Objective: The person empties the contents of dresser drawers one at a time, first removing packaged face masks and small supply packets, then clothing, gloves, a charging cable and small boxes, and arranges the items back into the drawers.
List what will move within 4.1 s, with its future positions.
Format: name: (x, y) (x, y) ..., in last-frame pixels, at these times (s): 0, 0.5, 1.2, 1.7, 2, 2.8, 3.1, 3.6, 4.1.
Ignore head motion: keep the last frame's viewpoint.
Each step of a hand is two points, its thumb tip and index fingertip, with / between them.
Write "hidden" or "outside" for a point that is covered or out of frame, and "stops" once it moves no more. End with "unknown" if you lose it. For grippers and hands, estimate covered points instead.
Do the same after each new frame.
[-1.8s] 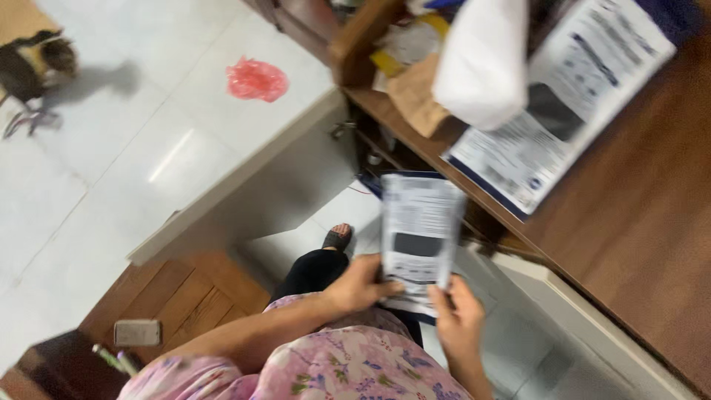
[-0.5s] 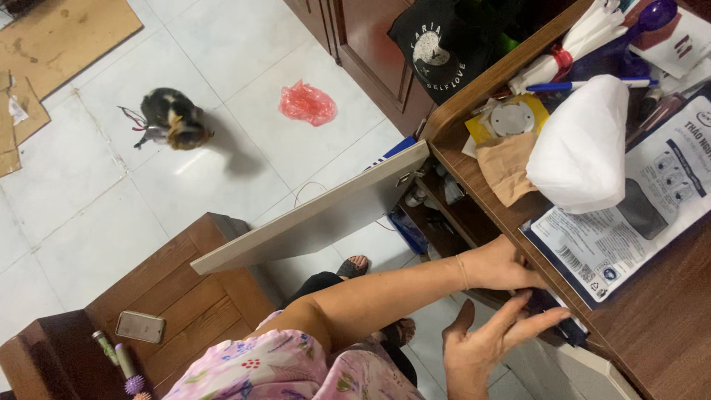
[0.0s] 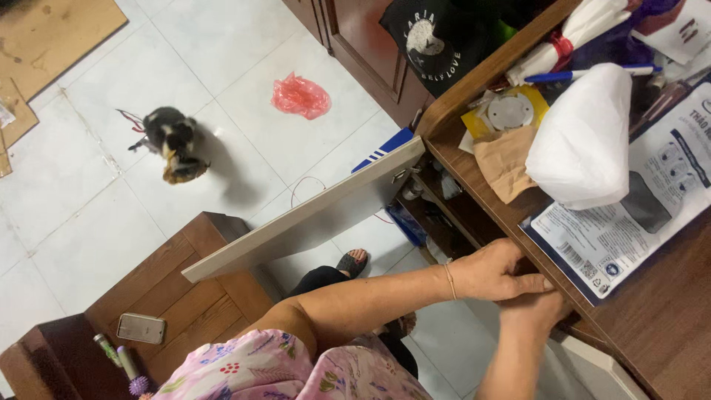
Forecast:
navy and white face mask packet: hidden hidden outside outside outside outside outside (467, 369) (502, 329)
left hand: (544, 285)/(551, 264) (533, 289)/(538, 282) outside outside outside outside outside (495, 399)/(508, 374) (525, 336)/(530, 300)
right hand: (526, 251)/(545, 244) (493, 295)/(529, 280) outside outside outside outside outside outside (506, 359)/(503, 344)

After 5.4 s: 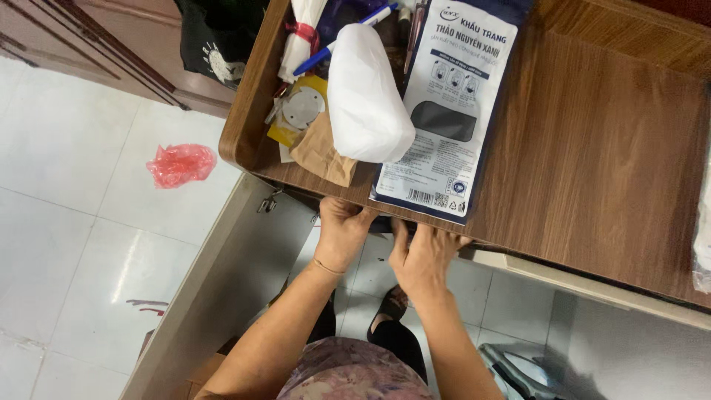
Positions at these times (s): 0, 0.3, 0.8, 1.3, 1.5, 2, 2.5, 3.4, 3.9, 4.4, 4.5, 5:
navy and white face mask packet: outside outside outside outside outside outside outside outside (710, 235) (615, 144) (593, 207) (412, 286)
clear bag of white masks: (703, 239) (703, 239) (703, 239) (703, 239) (703, 239) outside outside stops
red envelope: outside outside outside outside outside outside outside outside outside outside (665, 147) (665, 147)
left hand: (382, 202)/(383, 193) (371, 171)/(362, 151) (370, 194)/(368, 180) (377, 194)/(369, 173) (373, 221)/(360, 202) (564, 302)/(559, 253) (706, 270)/outside outside outside (674, 238)/(662, 210) (610, 308)/(604, 269) (402, 344)/(406, 320)
right hand: (396, 223)/(416, 204) (395, 204)/(396, 193) (411, 154)/(420, 142) (380, 216)/(386, 198) (402, 303)/(406, 278) (689, 274)/outside outside outside outside outside outside (429, 312)/(426, 311)

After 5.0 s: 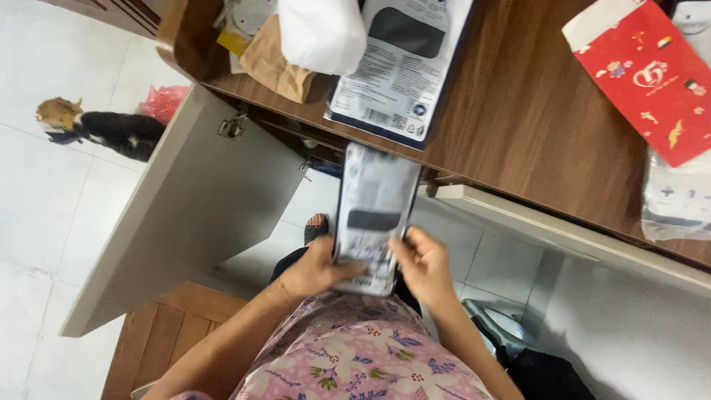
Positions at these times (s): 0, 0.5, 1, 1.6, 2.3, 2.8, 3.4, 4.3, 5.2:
navy and white face mask packet: (375, 218) (398, 187) (401, 172) hidden hidden hidden hidden hidden hidden
clear bag of white masks: (680, 183) (680, 183) (680, 183) (680, 183) (680, 183) (680, 183) (695, 115) (393, 197) (358, 208)
red envelope: (650, 76) (650, 76) (650, 76) (650, 76) (650, 76) (649, 82) (578, 49) stops
left hand: (361, 271)/(369, 250) (407, 166)/(411, 143) (392, 145)/(391, 136) (413, 143)/(412, 138) (498, 253)/(515, 219) (697, 164)/(667, 101) (611, 125)/(592, 59) (377, 170)/(379, 148) (344, 177)/(353, 169)
right hand: (391, 244)/(389, 243) (402, 203)/(398, 196) (412, 151)/(422, 147) (407, 151)/(419, 144) unknown

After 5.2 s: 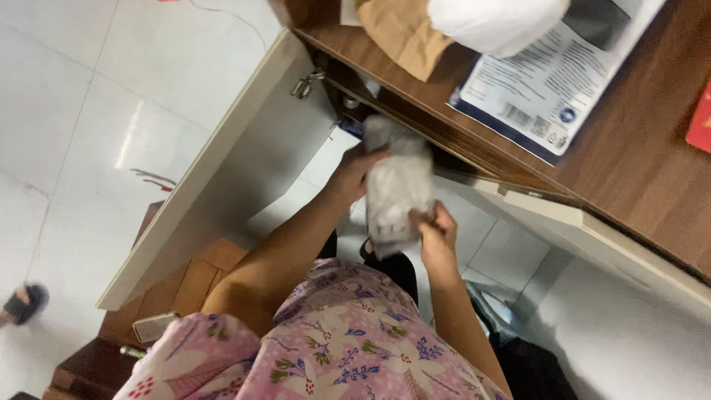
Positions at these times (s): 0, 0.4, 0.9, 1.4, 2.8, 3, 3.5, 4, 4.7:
clear bag of white masks: (397, 189) (403, 137) hidden hidden hidden hidden hidden hidden hidden
small stack of white masks: hidden hidden hidden hidden outside (625, 295) (476, 160) (498, 188) (455, 188)
left hand: (390, 155)/(398, 146) (398, 122)/(391, 102) (397, 77)/(390, 63) (394, 67)/(385, 48) outside (605, 316)/(611, 240) (473, 167)/(452, 128) (479, 164)/(499, 143) (402, 174)/(419, 144)
right hand: (412, 217)/(414, 204) (428, 104)/(438, 89) (419, 74)/(427, 57) (400, 64)/(403, 43) outside (565, 330)/(609, 290) (461, 184)/(475, 160) (475, 210)/(496, 192) (437, 223)/(444, 202)

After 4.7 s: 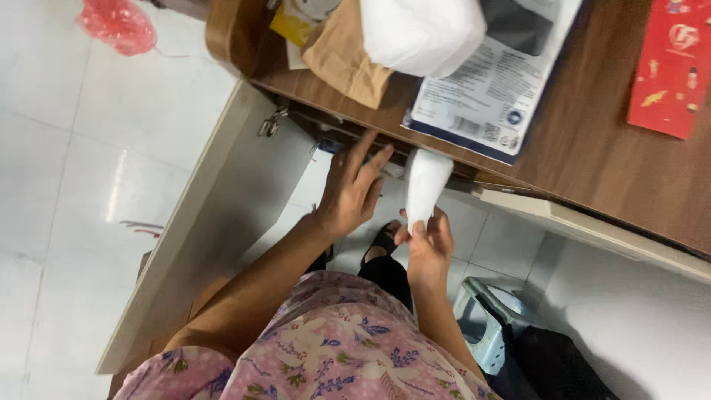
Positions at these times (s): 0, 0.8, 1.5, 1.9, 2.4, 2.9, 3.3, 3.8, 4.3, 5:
large stack of white masks: (420, 33) (420, 33) (420, 33) (420, 33) (420, 33) outside (413, 47) (403, 182) hidden hidden
left hand: (375, 182)/(384, 152) (393, 152)/(383, 129) (398, 151)/(383, 121) (394, 160)/(388, 134) (406, 209)/(414, 192) outside (398, 184)/(341, 107) (395, 193)/(391, 166) (419, 154)/(419, 139) (424, 131)/(423, 117)
right hand: (417, 222)/(421, 202) (407, 133)/(421, 122) (365, 73)/(370, 68) (354, 97)/(358, 96) (396, 168)/(396, 170) (497, 109)/(554, 50) (430, 196)/(485, 142) (399, 212)/(419, 182) (425, 138)/(433, 132) (440, 87)/(434, 82)

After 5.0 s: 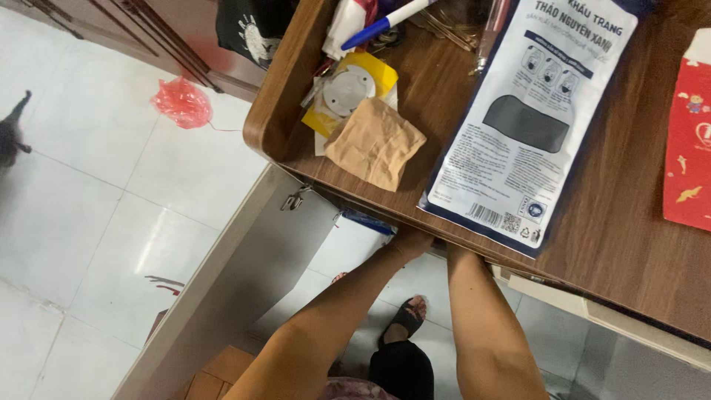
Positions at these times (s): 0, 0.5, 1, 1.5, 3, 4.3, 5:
red envelope: (691, 133) (691, 133) (665, 131) (677, 272) hidden hidden hidden
gray cabinet door: (228, 291) (228, 291) (228, 291) (228, 291) (228, 291) (237, 276) (357, 290)
left hand: (449, 215)/(448, 202) (473, 345)/(481, 324) outside/(678, 144) (699, 316)/(654, 255) (395, 279)/(390, 263) (207, 318)/(178, 299) (416, 389)/(352, 320)
right hand: (465, 174)/(459, 168) (451, 304)/(443, 293) outside (624, 374)/(675, 340) (464, 186)/(466, 178) (393, 315)/(386, 301) outside/(410, 369)

